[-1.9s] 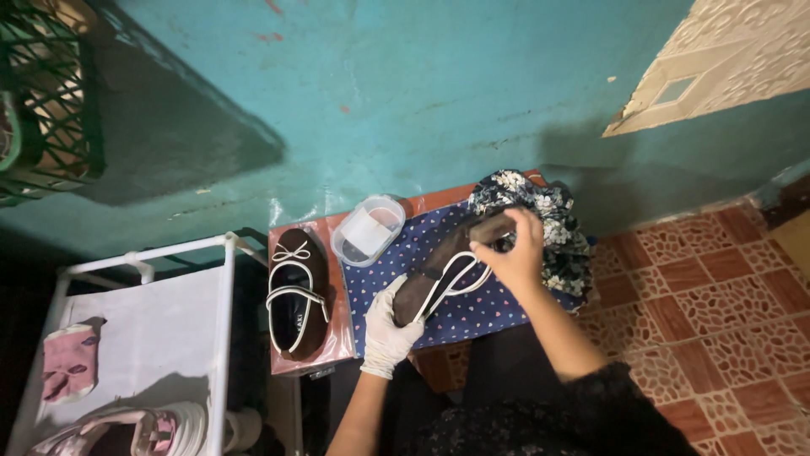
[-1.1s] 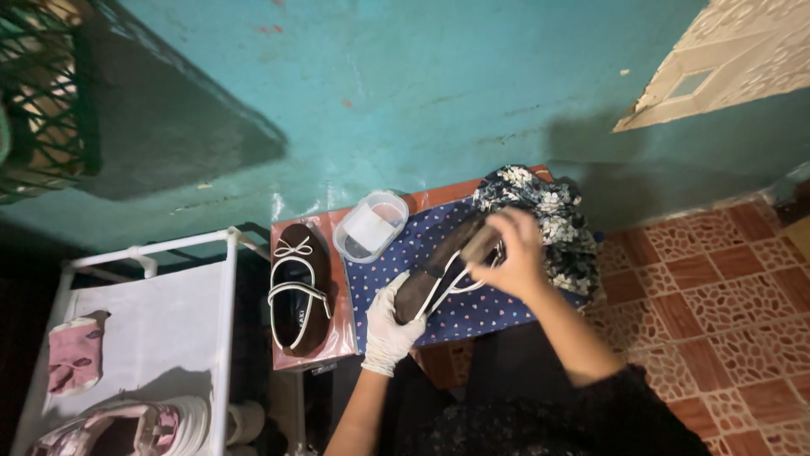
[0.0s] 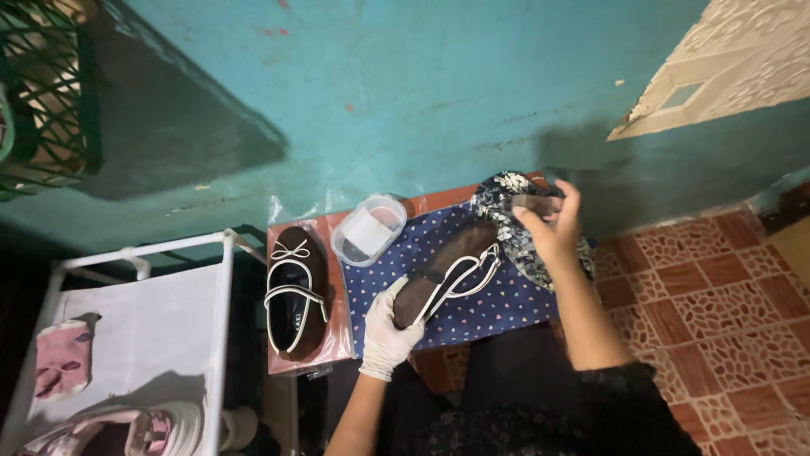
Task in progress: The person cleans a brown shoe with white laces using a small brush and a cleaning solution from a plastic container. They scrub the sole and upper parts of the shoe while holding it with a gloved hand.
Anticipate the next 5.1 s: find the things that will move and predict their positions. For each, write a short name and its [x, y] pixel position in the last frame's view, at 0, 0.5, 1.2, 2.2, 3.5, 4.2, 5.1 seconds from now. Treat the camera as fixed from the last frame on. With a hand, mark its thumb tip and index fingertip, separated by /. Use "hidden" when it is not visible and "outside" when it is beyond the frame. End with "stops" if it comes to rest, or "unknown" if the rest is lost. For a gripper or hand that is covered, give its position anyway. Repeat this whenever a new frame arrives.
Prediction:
brown shoe with white bow: [444, 275] [445, 276] [429, 284] [435, 269] [429, 281] [432, 277] [435, 279]
small scrub brush: [535, 205] [512, 215] [461, 247] [489, 230] [510, 241] [506, 244] [486, 256]
left hand: [426, 323]/[408, 289] [423, 325]/[407, 290] [426, 322]/[405, 283] [419, 315]/[400, 284] [447, 314]/[449, 293] [435, 291]/[420, 283] [450, 329]/[423, 292]
right hand: [509, 212]/[553, 181] [492, 222]/[528, 190] [449, 270]/[474, 218] [475, 250]/[509, 201] [488, 252]/[528, 214] [487, 259]/[529, 222] [473, 278]/[507, 225]

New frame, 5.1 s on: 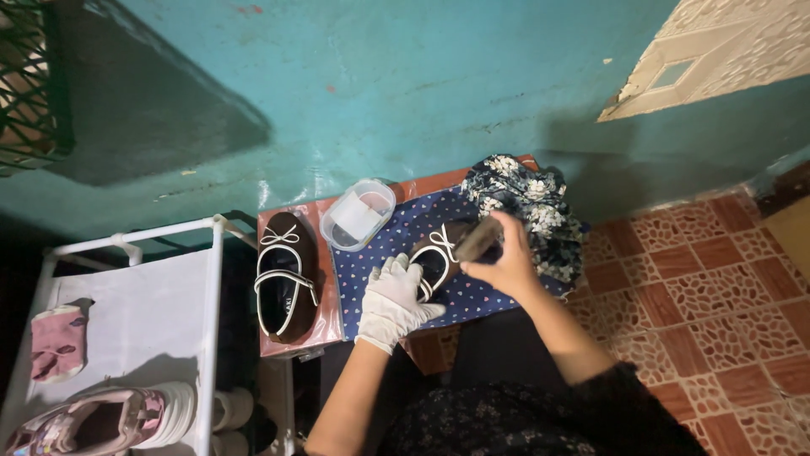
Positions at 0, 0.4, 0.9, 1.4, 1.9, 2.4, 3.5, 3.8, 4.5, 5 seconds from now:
small scrub brush: [478, 239] [484, 218] [482, 235] [471, 265] [476, 254] [457, 282] [359, 209] [345, 212] [343, 208] [376, 200]
left hand: [442, 312]/[416, 276] [432, 300]/[418, 273] [430, 301]/[413, 245] [433, 300]/[412, 246] [430, 299]/[412, 246] [427, 296]/[414, 248] [423, 294]/[413, 253] [424, 294]/[412, 272] [424, 294]/[412, 271] [422, 296]/[410, 250]
right hand: [465, 262]/[500, 208] [465, 234]/[495, 188] [464, 263]/[493, 206] [462, 290]/[482, 241] [462, 280]/[487, 236] [454, 305]/[468, 255] [351, 230]/[369, 177] [340, 225]/[351, 181] [336, 221]/[351, 176] [377, 230]/[385, 176]

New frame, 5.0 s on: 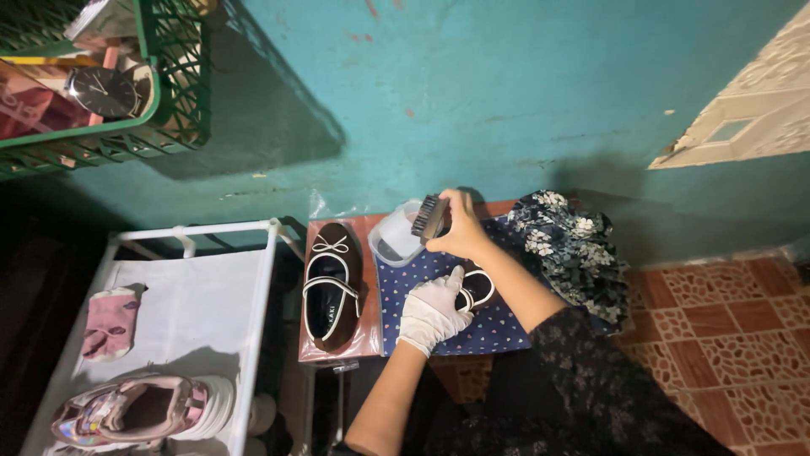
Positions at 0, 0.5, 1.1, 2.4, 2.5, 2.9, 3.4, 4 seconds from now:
small scrub brush: [430, 217] [432, 218] [432, 220] [471, 222] [507, 226] [516, 268] [510, 260] [498, 287]
left hand: [467, 315]/[456, 268] [467, 315]/[454, 267] [468, 316]/[455, 268] [468, 312]/[459, 263] [467, 307]/[459, 261] [467, 297]/[457, 254] stops
right hand: [428, 246]/[441, 195] [430, 247]/[441, 198] [430, 247]/[442, 198] [462, 245]/[491, 196] [497, 249]/[532, 203] [497, 294]/[543, 249] [492, 290]/[518, 235] [485, 310]/[511, 262]

